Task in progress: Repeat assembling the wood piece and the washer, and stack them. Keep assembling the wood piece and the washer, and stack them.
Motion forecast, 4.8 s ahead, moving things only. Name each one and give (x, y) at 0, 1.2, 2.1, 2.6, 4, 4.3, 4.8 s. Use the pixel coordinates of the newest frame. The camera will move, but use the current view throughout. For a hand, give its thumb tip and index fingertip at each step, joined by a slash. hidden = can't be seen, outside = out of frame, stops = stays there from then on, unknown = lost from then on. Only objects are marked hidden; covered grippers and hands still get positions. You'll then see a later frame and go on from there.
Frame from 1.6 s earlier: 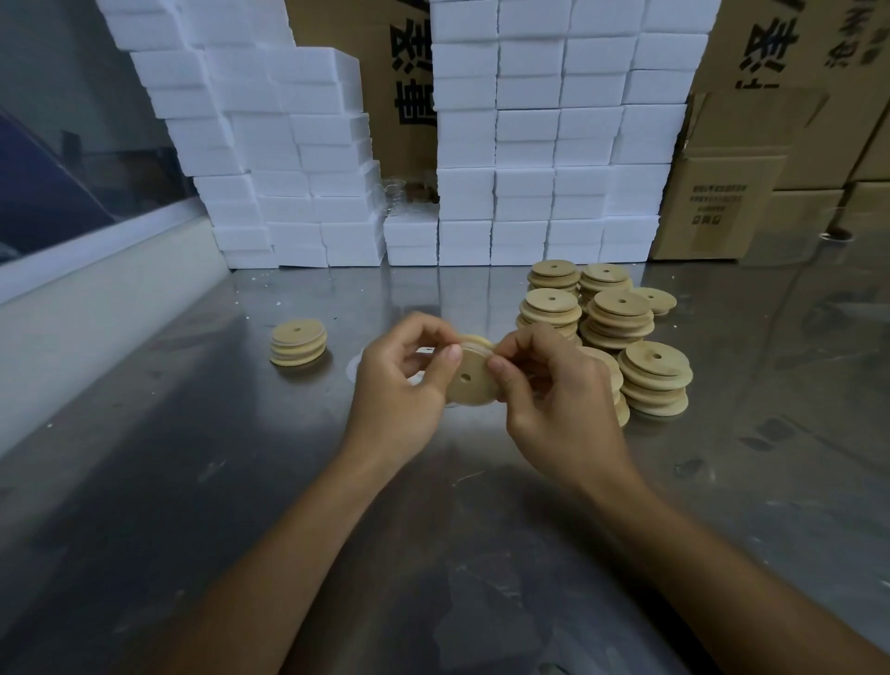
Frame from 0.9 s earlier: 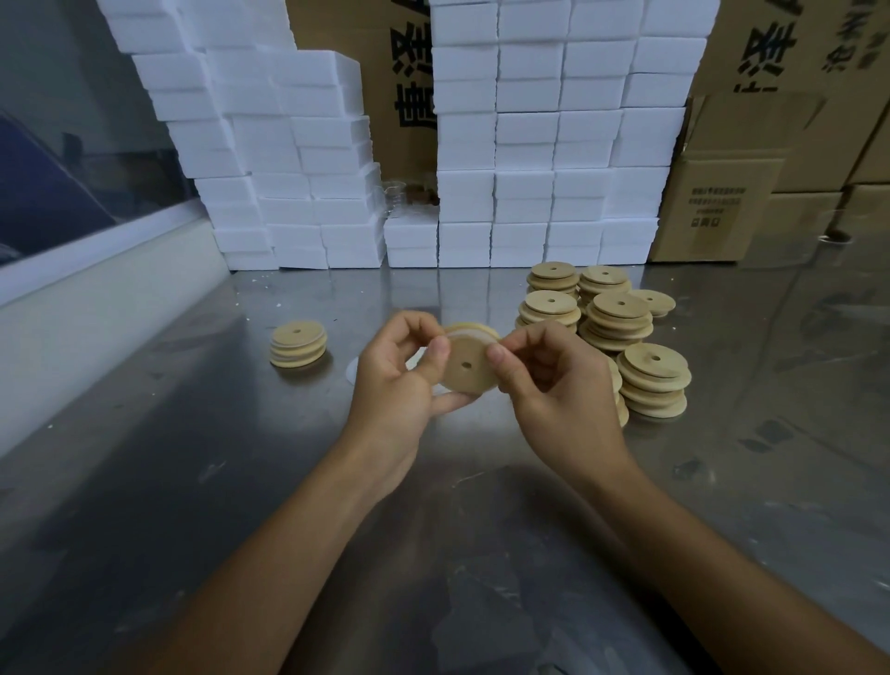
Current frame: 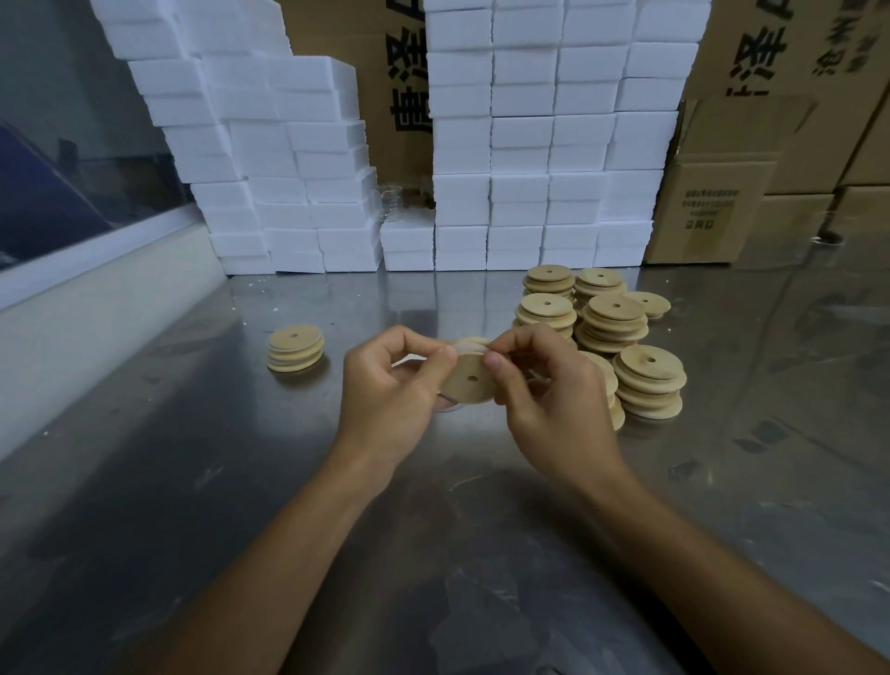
round wooden lid with hole: (471, 373) (471, 373) (428, 334) (286, 326) (293, 328) stops
round wooden lid with hole: (601, 370) (601, 370) (601, 370) (601, 370) (562, 338) (553, 339) (500, 357)
translucent white ring washer: (471, 348) (469, 349) (428, 338) hidden hidden hidden hidden
translucent white ring washer: hidden hidden hidden hidden hidden (424, 380) (475, 360)
left hand: (448, 350)/(448, 362) (438, 357)/(442, 362) (391, 341)/(398, 356) (266, 340)/(275, 338) (431, 393)/(429, 401) (405, 365)/(410, 379) (455, 344)/(465, 353)
right hand: (488, 353)/(488, 351) (489, 352)/(490, 356) (498, 353)/(498, 354) (493, 351)/(492, 356) (524, 345)/(573, 301) (503, 344)/(563, 301) (498, 337)/(490, 354)

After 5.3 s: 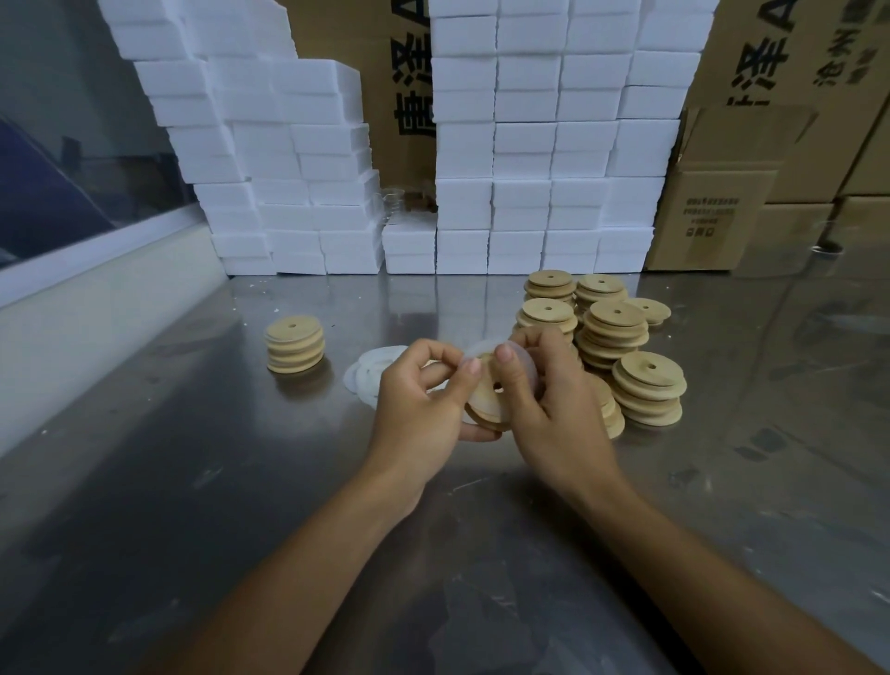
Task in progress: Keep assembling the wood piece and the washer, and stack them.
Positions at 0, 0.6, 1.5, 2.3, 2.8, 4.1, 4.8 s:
round wooden lid with hole: (494, 392) (482, 379) (479, 371) (472, 366) (473, 356) (472, 366) (476, 380)
translucent white ring washer: (498, 365) (480, 371) (478, 380) (470, 376) (473, 362) (475, 366) (477, 377)
left hand: (478, 361)/(467, 367) (447, 357)/(451, 367) (446, 363)/(445, 366) (440, 358)/(438, 362) (443, 358)/(440, 364) (443, 354)/(441, 360) (458, 360)/(458, 359)
right hand: (500, 347)/(504, 353) (505, 350)/(502, 358) (503, 356)/(505, 367) (502, 354)/(502, 365) (505, 348)/(503, 352) (500, 355)/(502, 365) (498, 367)/(501, 369)

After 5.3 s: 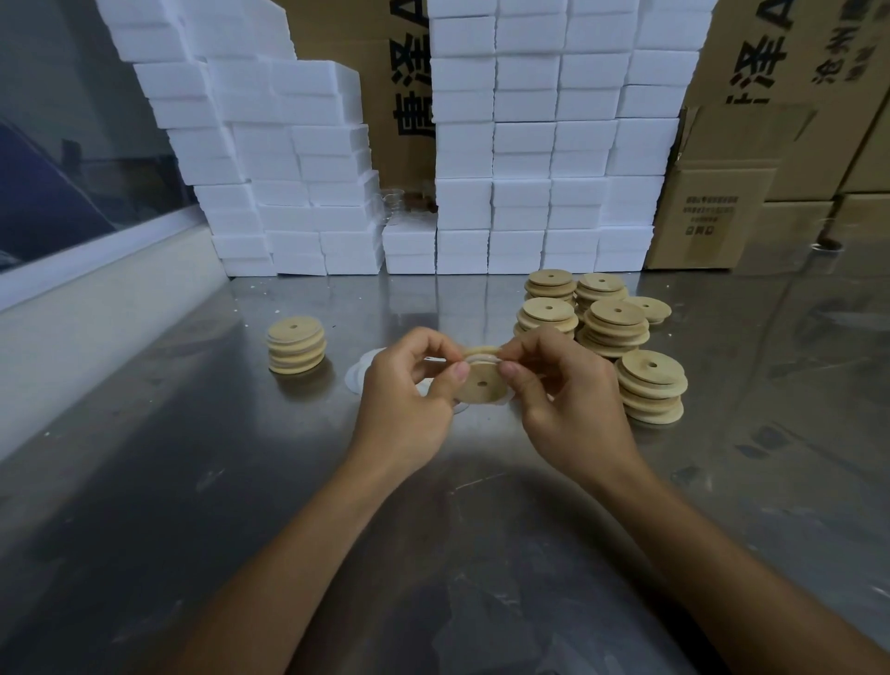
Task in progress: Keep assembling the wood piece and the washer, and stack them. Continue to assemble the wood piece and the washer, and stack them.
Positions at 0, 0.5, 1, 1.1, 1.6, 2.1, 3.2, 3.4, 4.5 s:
round wooden lid with hole: (481, 377) (479, 377) (473, 371) (475, 373) (472, 374) (477, 382) (289, 316) (284, 316) (292, 322)
translucent white ring washer: (481, 374) (480, 369) (478, 360) (480, 361) (477, 362) hidden (289, 323) hidden hidden
left hand: (461, 363)/(464, 362) (459, 365)/(464, 367) (468, 357)/(462, 357) (468, 359)/(461, 360) (461, 363)/(459, 358) (452, 355)/(457, 359) (273, 331)/(279, 341) (275, 328)/(280, 337) (438, 404)/(435, 402)
right hand: (503, 364)/(500, 362) (500, 365)/(498, 362) (494, 363)/(498, 362) (499, 364)/(503, 365) (496, 366)/(500, 372) (494, 360)/(494, 361) (508, 348)/(509, 349) (511, 346)/(510, 348) (556, 389)/(567, 372)

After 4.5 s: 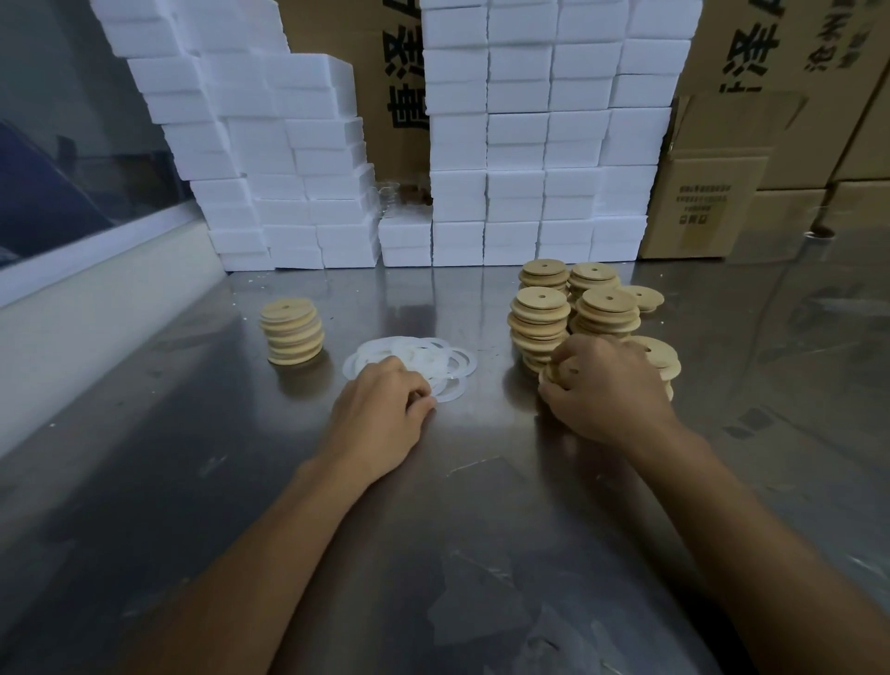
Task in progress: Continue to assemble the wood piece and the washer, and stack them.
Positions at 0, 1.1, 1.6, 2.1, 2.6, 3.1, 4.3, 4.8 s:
round wooden lid with hole: (562, 373) (506, 373) (506, 359) (485, 378) (470, 375) (458, 370) (453, 333) (464, 331)
translucent white ring washer: hidden (411, 385) (436, 369) (476, 385) (467, 371) (458, 376) (453, 337) (464, 332)
left hand: (433, 391)/(431, 389) (417, 393)/(411, 399) (417, 337)/(429, 341) (464, 349)/(463, 366) (444, 354)/(441, 363) (426, 354)/(428, 363) (418, 337)/(421, 337) (435, 351)/(427, 348)
right hand: (548, 375)/(559, 358) (484, 367)/(491, 358) (481, 348)/(481, 343) (486, 343)/(477, 370) (487, 347)/(482, 349) (484, 360)/(488, 371) (489, 345)/(482, 350) (495, 343)/(492, 349)

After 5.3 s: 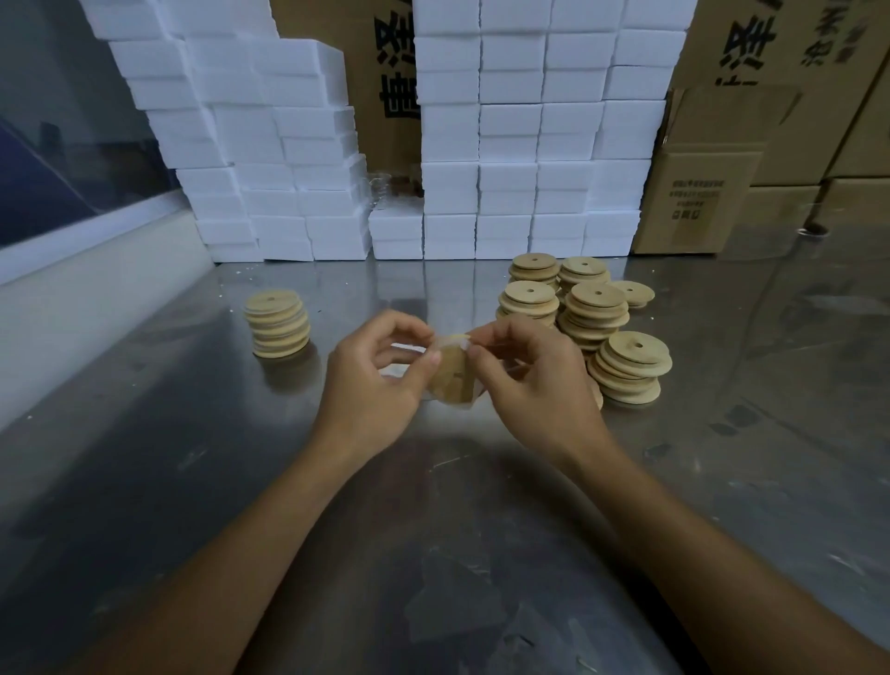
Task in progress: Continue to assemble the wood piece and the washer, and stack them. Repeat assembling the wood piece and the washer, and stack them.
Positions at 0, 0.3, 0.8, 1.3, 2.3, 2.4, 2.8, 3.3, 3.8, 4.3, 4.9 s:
round wooden lid with hole: (453, 373) (453, 372) (450, 375) (452, 368) (445, 368) (442, 363) (439, 363) (260, 295) (272, 292) stops
round wooden lid with hole: (595, 394) (595, 394) hidden hidden hidden hidden hidden hidden hidden (541, 391) (496, 403)
translucent white ring washer: (453, 369) (454, 369) (453, 371) (454, 367) (447, 360) (444, 357) (441, 362) (262, 303) hidden hidden hidden
left hand: (438, 353)/(435, 337) (434, 360)/(436, 352) (428, 358)/(417, 353) (419, 355)/(398, 355) (435, 353)/(434, 339) (428, 351)/(426, 337) (425, 347)/(420, 344) (251, 296)/(246, 301) (256, 283)/(258, 296) (426, 385)/(408, 368) (390, 385)/(384, 377)
right hand: (471, 346)/(469, 348) (472, 347)/(472, 352) (485, 352)/(480, 357) (488, 349)/(484, 358) (476, 346)/(475, 355) (473, 347)/(472, 359) (475, 346)/(475, 358) (474, 343)/(473, 354) (501, 365)/(502, 356) (542, 387)/(533, 369) (467, 411)/(493, 363)

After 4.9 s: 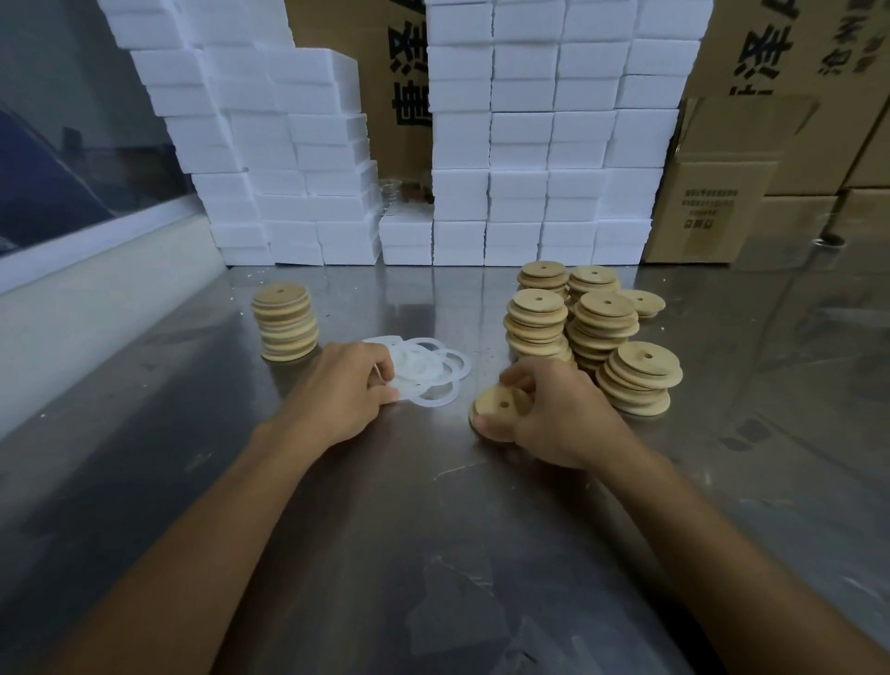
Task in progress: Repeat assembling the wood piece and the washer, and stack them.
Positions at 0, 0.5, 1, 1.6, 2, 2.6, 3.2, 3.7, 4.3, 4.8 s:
round wooden lid with hole: (502, 412) (500, 382) (479, 390) (472, 378) (470, 375) (463, 364) (465, 349) (465, 353) stops
translucent white ring washer: (395, 381) (440, 367) (458, 372) (462, 360) (469, 362) (463, 368) (465, 349) (465, 354) stops
left hand: (396, 391)/(390, 383) (424, 361)/(429, 352) (448, 344)/(433, 344) (456, 361)/(454, 349) (448, 355)/(448, 353) (431, 348)/(430, 358) (433, 346)/(429, 359) (429, 355)/(432, 351) (443, 348)/(441, 351) (434, 343)/(431, 348)
right hand: (473, 419)/(500, 370) (496, 361)/(494, 364) (471, 351)/(470, 370) (482, 342)/(473, 349) (490, 347)/(491, 354) (492, 353)/(491, 359) (497, 349)/(490, 353) (500, 352)/(496, 356) (496, 349)/(500, 362) (497, 352)/(496, 364)

